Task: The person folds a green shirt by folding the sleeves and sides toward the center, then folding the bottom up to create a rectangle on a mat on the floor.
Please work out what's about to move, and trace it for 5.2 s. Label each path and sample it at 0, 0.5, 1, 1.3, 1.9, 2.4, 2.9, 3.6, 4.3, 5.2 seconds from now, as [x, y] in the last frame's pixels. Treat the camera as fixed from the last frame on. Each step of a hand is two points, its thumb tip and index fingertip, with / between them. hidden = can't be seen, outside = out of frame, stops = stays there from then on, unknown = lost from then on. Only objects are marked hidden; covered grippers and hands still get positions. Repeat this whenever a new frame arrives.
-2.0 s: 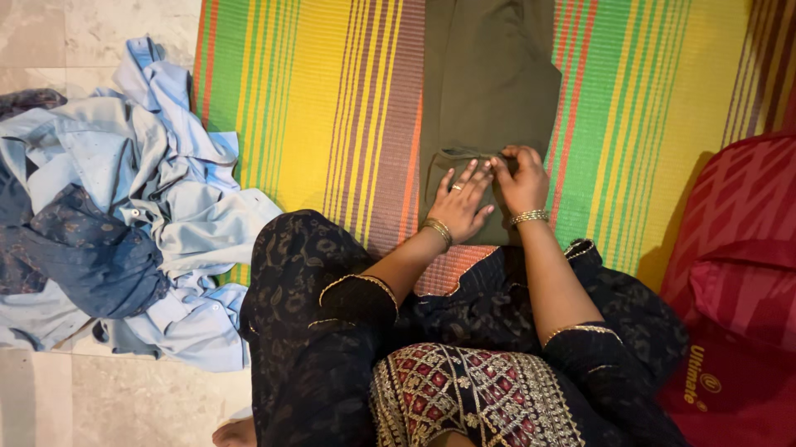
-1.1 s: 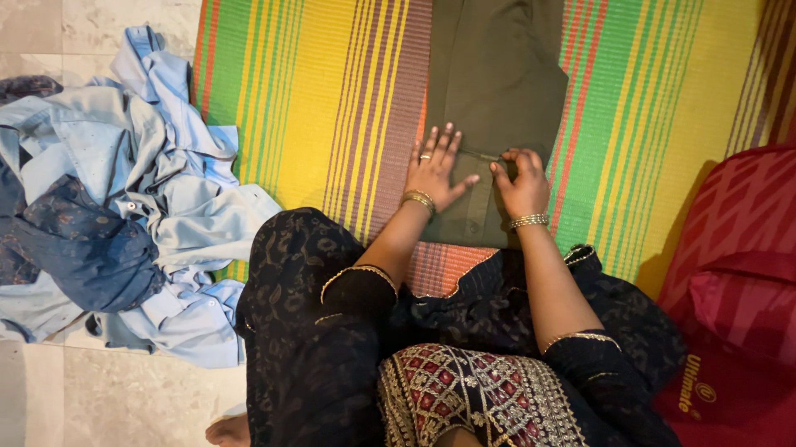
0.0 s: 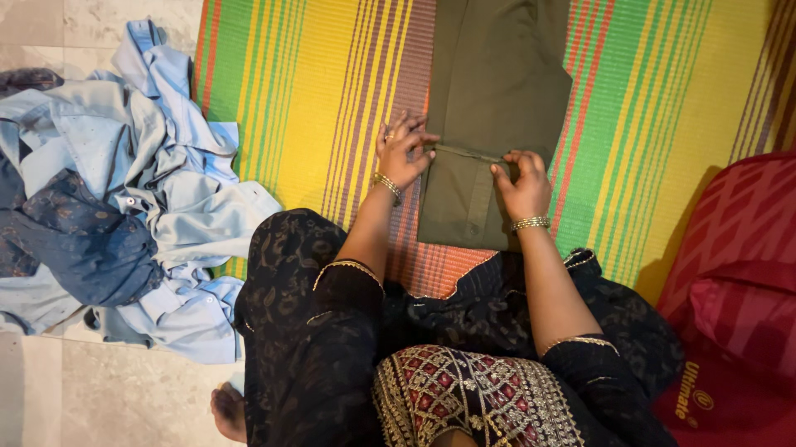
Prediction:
left hand: [432, 156]/[436, 142] [438, 148]/[439, 148] [436, 142]/[439, 140] [443, 139]/[441, 144] [436, 111]/[439, 121] [448, 144]/[438, 147] [440, 134]/[437, 129] [533, 215]/[537, 177] [525, 218]/[533, 181] [525, 219]/[531, 183]
right hand: [493, 168]/[509, 161] [494, 168]/[509, 161] [494, 168]/[510, 161] [493, 168]/[509, 161] [498, 166]/[514, 160] [560, 155]/[562, 150] [544, 168]/[550, 158] [576, 183]/[575, 175] [545, 178]/[547, 171] [544, 176]/[540, 171]

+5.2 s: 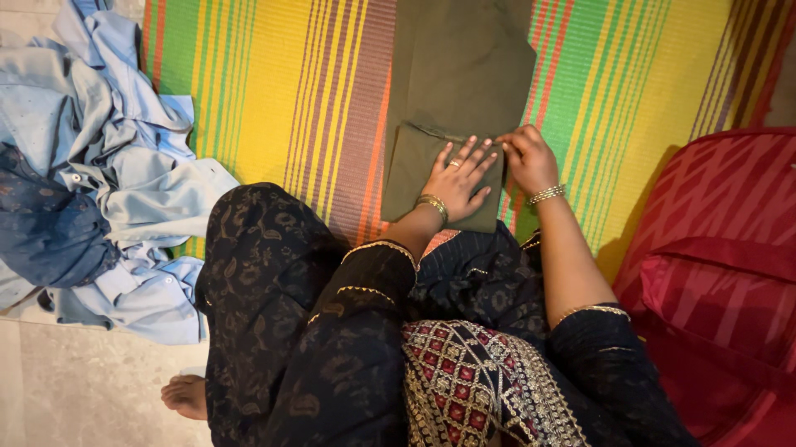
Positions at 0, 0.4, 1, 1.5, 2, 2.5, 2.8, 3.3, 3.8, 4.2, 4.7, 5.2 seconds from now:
olive green shirt: [461, 72] [461, 73] [460, 74] [459, 74] [458, 76] [454, 74] [454, 75] [455, 74] [460, 75] [478, 58] [487, 55] [479, 55]
left hand: [487, 191]/[492, 153] [487, 191]/[495, 154] [485, 192]/[496, 154] [484, 191]/[495, 154] [483, 192]/[492, 153] [480, 191]/[490, 153] [479, 191]/[488, 152] [479, 190]/[488, 153] [484, 193]/[493, 154] [508, 173]/[520, 137] [474, 179]/[471, 137] [464, 182]/[468, 141]
right hand: [505, 146]/[501, 140] [510, 143]/[507, 142] [511, 146]/[506, 140] [506, 147]/[507, 145] [504, 146]/[506, 145] [528, 125]/[528, 128] [500, 150]/[503, 165] [496, 142]/[496, 146] [506, 148]/[512, 152] [514, 157]/[527, 146] [476, 176]/[491, 146] [465, 172]/[488, 132]

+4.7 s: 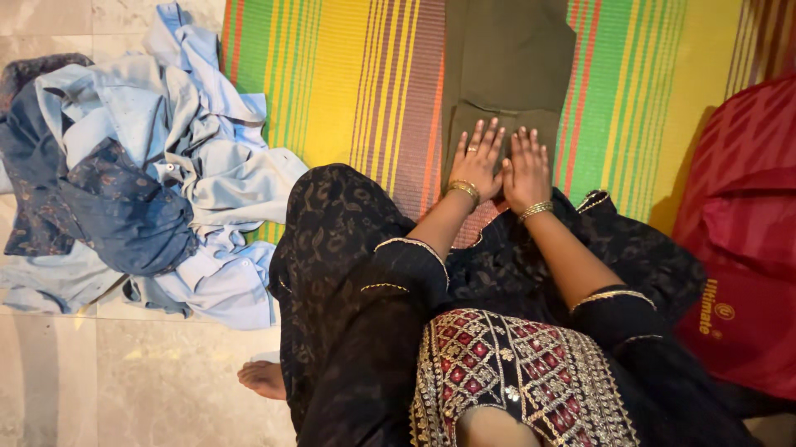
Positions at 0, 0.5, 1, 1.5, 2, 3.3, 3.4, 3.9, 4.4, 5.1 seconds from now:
olive green shirt: [509, 52] [502, 54] [503, 56] [503, 57] [502, 57] [498, 69] stops
left hand: [506, 164]/[500, 127] [496, 168]/[497, 131] [499, 169]/[497, 130] [499, 173]/[496, 129] [489, 144]/[482, 109] [488, 135]/[463, 100] stops
right hand: [507, 161]/[519, 133] [496, 159]/[515, 121] [498, 154]/[515, 117] [499, 150]/[515, 114] [499, 148]/[517, 113] [499, 138]/[523, 107] [500, 137]/[524, 106] [502, 135]/[524, 106] [504, 133]/[524, 104] [518, 126]/[532, 101]

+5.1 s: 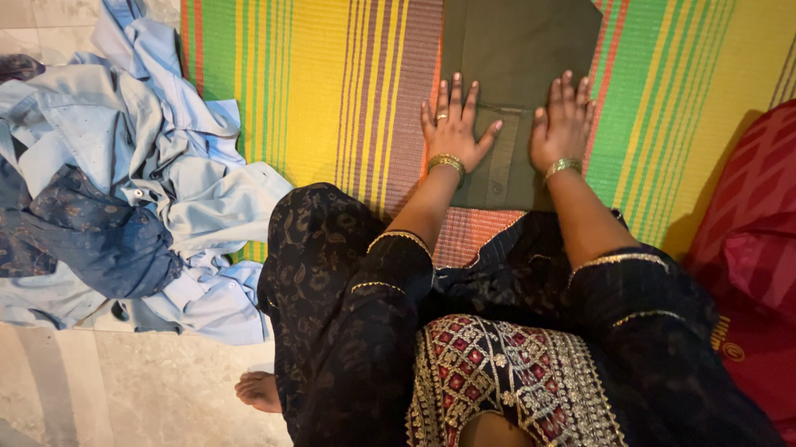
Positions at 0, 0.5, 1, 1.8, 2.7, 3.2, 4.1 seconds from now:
olive green shirt: [519, 42] [536, 13] [536, 13] [540, 1] outside outside outside
left hand: [498, 123]/[473, 80] [458, 121]/[441, 85] [439, 136]/[431, 123] [452, 148]/[440, 143] [461, 144]/[446, 140] [457, 143]/[445, 143] [468, 135]/[443, 139]
right hand: [539, 112]/[558, 80] [588, 123]/[619, 99] [606, 140]/[609, 139] [569, 150]/[582, 150] [565, 148]/[580, 151] [575, 141]/[580, 149] [540, 162]/[575, 170]

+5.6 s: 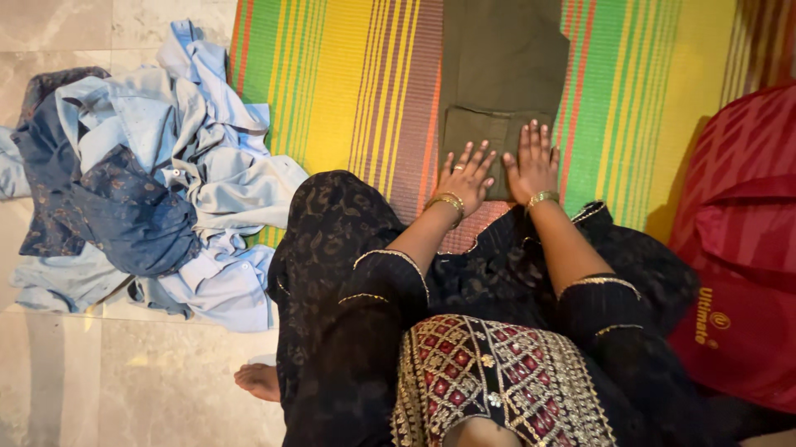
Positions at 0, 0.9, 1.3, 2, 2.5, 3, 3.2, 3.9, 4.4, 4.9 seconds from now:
left hand: [490, 180]/[493, 151] [474, 208]/[445, 167] [469, 207]/[438, 168] [487, 177]/[454, 159] [545, 152]/[536, 129] [518, 248]/[511, 226] [494, 246]/[482, 228] [460, 160]/[452, 153] [446, 120]/[439, 121] [461, 109]/[449, 114]
right hand: [506, 155]/[527, 125] [553, 154]/[564, 159] [544, 155]/[561, 160] [559, 149]/[574, 149] [624, 109]/[644, 100] [600, 122]/[605, 117] [582, 110]/[585, 105] [529, 146]/[528, 146] [479, 150]/[488, 124] [472, 151]/[480, 121]

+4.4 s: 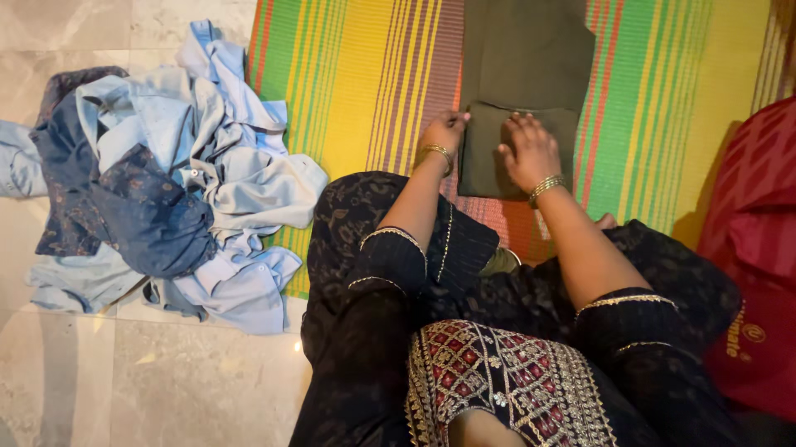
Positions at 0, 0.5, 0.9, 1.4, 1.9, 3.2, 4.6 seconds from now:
olive green shirt: [526, 53] [527, 51] [531, 53] [531, 51] [529, 50] [529, 62] [533, 121]
left hand: [467, 116]/[460, 117] [483, 105]/[470, 110] [481, 109]/[473, 115] [478, 108]/[471, 114] [478, 111]/[471, 117] [475, 119]/[469, 120] [495, 168]/[499, 138]
right hand: [500, 147]/[509, 120] [493, 147]/[501, 117] [493, 140]/[501, 114] [492, 137]/[501, 111] [490, 138]/[499, 111] [495, 135]/[514, 108] outside

